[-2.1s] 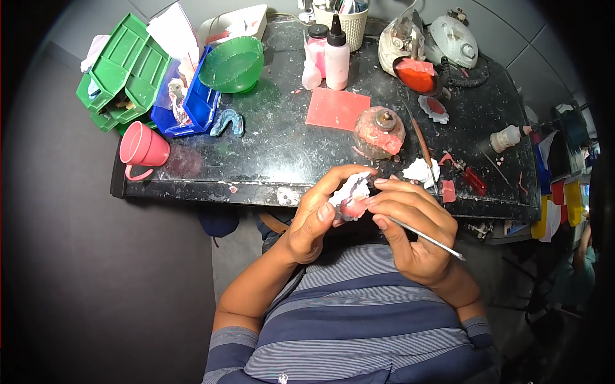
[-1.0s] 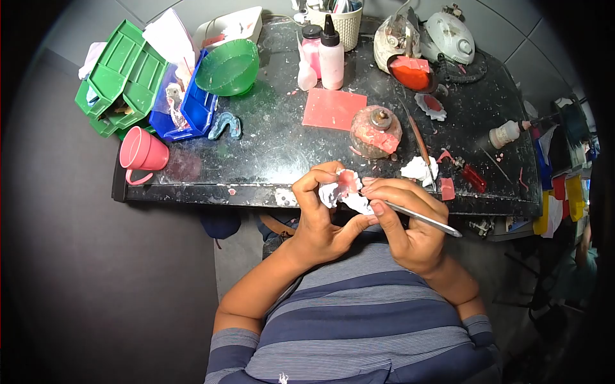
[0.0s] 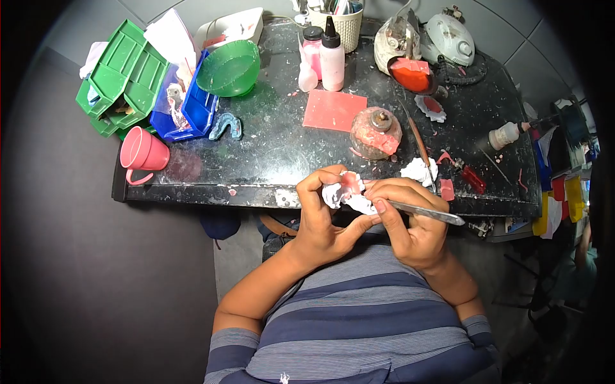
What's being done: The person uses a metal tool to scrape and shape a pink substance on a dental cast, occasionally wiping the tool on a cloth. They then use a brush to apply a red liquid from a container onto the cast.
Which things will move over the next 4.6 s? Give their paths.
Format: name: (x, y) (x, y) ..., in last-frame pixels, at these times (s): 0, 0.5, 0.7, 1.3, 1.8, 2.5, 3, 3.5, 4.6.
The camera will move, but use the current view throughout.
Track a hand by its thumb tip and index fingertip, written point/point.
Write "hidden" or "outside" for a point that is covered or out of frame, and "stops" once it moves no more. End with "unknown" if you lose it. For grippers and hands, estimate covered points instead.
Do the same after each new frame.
white dental cast with pink wax: (347, 192) (345, 191) (345, 191) (348, 191) (348, 191) (349, 197) (342, 190) (336, 206) (327, 219)
metal carving tool: (416, 210) (419, 204) (418, 202) (417, 207) (415, 204) (418, 197) (453, 182) (436, 224) (380, 266)
left hand: (371, 217)/(338, 179) (372, 227)/(332, 169) (372, 226)/(333, 169) (374, 217)/(337, 173) (377, 217)/(337, 175) (374, 224)/(340, 183) (366, 219)/(335, 166) (301, 178)/(361, 187) (289, 187)/(347, 199)
right hand: (381, 201)/(377, 194) (384, 201)/(378, 196) (384, 201)/(377, 199) (381, 200)/(376, 191) (381, 200)/(375, 192) (381, 202)/(375, 197) (427, 181)/(418, 176) (405, 222)/(404, 211) (349, 243)/(344, 239)

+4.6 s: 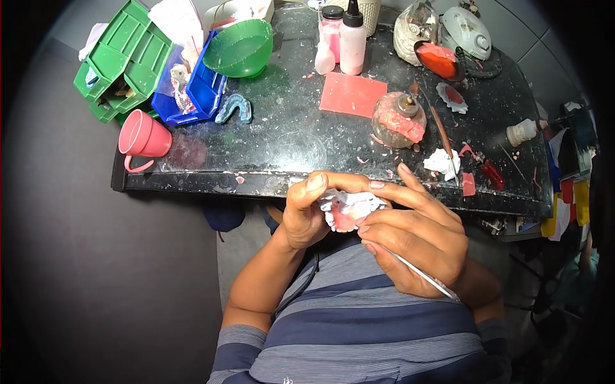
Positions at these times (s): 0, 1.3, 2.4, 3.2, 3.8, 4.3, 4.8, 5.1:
white dental cast with pink wax: (350, 210) (357, 213) (370, 193) (372, 192) (368, 191) (368, 200) stops
metal carving tool: (409, 265) (427, 252) (441, 231) (439, 225) (483, 192) (438, 247) (434, 245) (434, 241)
left hand: (309, 173)/(371, 189) (336, 172)/(378, 194) (371, 226)/(371, 158) (378, 235)/(372, 155) (345, 208)/(376, 164) (342, 204)/(383, 172) (355, 213)/(386, 176) (358, 212)/(387, 177)
right hand: (375, 239)/(371, 234) (385, 238)/(387, 228) (402, 217)/(401, 200) (402, 207)/(400, 194) (458, 176)/(447, 168) (404, 225)/(400, 216) (400, 224)/(395, 214) (401, 222)/(396, 212)

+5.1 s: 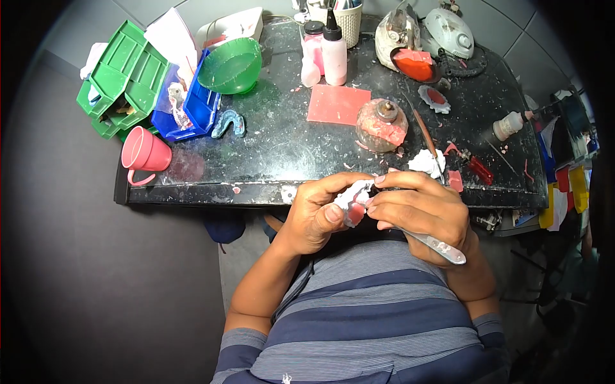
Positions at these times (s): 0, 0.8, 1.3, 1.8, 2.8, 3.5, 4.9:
white dental cast with pink wax: (354, 203) (353, 204) (350, 204) (350, 196) (347, 191) (346, 189) (350, 187)
metal carving tool: (418, 236) (421, 235) (422, 232) (434, 219) (458, 192) (413, 223) (419, 212)
left hand: (338, 210)/(371, 179) (332, 202)/(370, 182) (318, 187)/(368, 184) (325, 195)/(367, 178) (377, 230)/(341, 169) (376, 226)/(351, 160) (377, 215)/(353, 157)
right hand: (385, 221)/(378, 211) (381, 220)/(384, 212) (378, 221)/(381, 211) (395, 206)/(395, 198) (424, 183)/(414, 175) (374, 214)/(373, 199) (386, 208)/(385, 201)

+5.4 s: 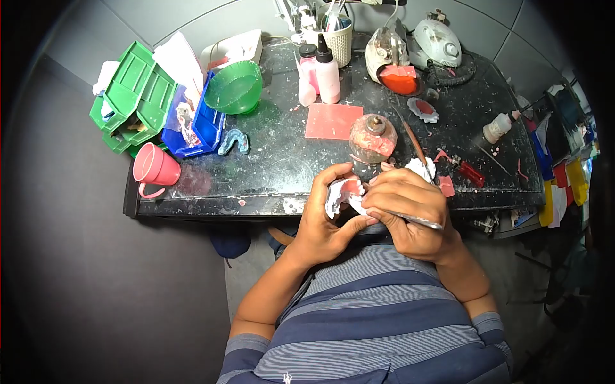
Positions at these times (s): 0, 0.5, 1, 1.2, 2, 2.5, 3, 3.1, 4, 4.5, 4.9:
white dental cast with pink wax: (346, 196) (350, 193) (349, 196) (348, 196) (348, 196) (346, 188) (336, 214) (335, 213) (337, 192) (340, 192) (342, 186)
metal carving tool: (404, 217) (410, 209) (410, 213) (408, 218) (407, 207) (445, 169) (421, 217) (411, 234) (394, 231) (400, 222) (406, 214)
left hand: (372, 221)/(345, 167) (373, 224)/(346, 162) (363, 231)/(354, 166) (365, 230)/(355, 165) (363, 228)/(353, 163) (347, 212)/(343, 154) (307, 192)/(360, 190) (308, 186)/(359, 195) (320, 199)/(336, 161) (327, 209)/(339, 171) (345, 204)/(345, 170)
right hand: (374, 211)/(375, 204) (377, 205)/(374, 196) (373, 209)/(371, 198) (373, 211)/(371, 202) (372, 205)/(370, 195) (412, 178)/(408, 174) (382, 210)/(379, 197) (373, 226)/(366, 206) (366, 217)/(362, 204) (368, 212)/(367, 202) (379, 198)/(380, 194)

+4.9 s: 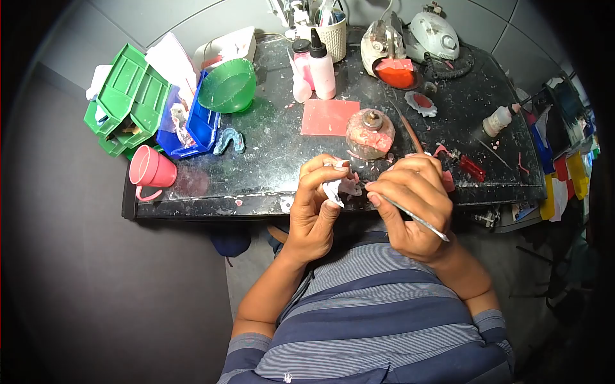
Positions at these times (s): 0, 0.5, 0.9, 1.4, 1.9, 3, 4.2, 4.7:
white dental cast with pink wax: (339, 184) (340, 182) (335, 173) (333, 175) (344, 176) (341, 189) stops
metal carving tool: (406, 211) (399, 213) (431, 193) (433, 195) (442, 177) (388, 231) (414, 200) (411, 199)
left hand: (342, 203)/(342, 167) (336, 197)/(335, 162) (319, 185)/(326, 148) (306, 177)/(326, 145) (327, 185)/(333, 152) (343, 212)/(333, 164) (328, 194)/(339, 164) (334, 198)/(343, 166)
right hand: (377, 196)/(378, 192) (374, 197)/(376, 191) (396, 177)/(394, 172) (396, 180)/(392, 176) (408, 176)/(403, 170) (368, 201)/(364, 189) (388, 185)/(386, 170) (378, 190)/(373, 182)

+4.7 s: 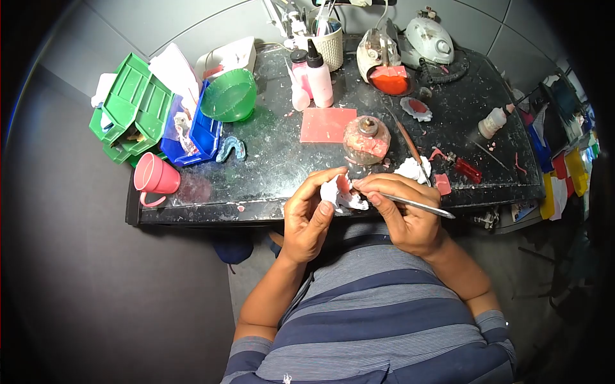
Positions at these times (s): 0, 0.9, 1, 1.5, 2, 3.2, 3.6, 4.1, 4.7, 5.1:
metal carving tool: (406, 202) (403, 208) (403, 206) (403, 206) (418, 213) (399, 223) (391, 230) (389, 231) (408, 216) (388, 233)
left hand: (331, 202)/(340, 171) (329, 200)/(338, 171) (328, 198)/(337, 169) (314, 191)/(336, 168) (346, 219)/(336, 169) (347, 223)/(335, 173) (345, 224)/(335, 174) (344, 223)/(334, 174) (349, 225)/(335, 172) (350, 231)/(333, 178)
right hand: (374, 193)/(368, 186) (370, 199)/(367, 189) (371, 199)/(367, 189) (370, 200)/(367, 190) (384, 195)/(384, 184) (371, 199)/(369, 189) (365, 208)/(358, 196) (367, 206)/(358, 192) (379, 195)/(378, 184) (360, 211)/(359, 198)

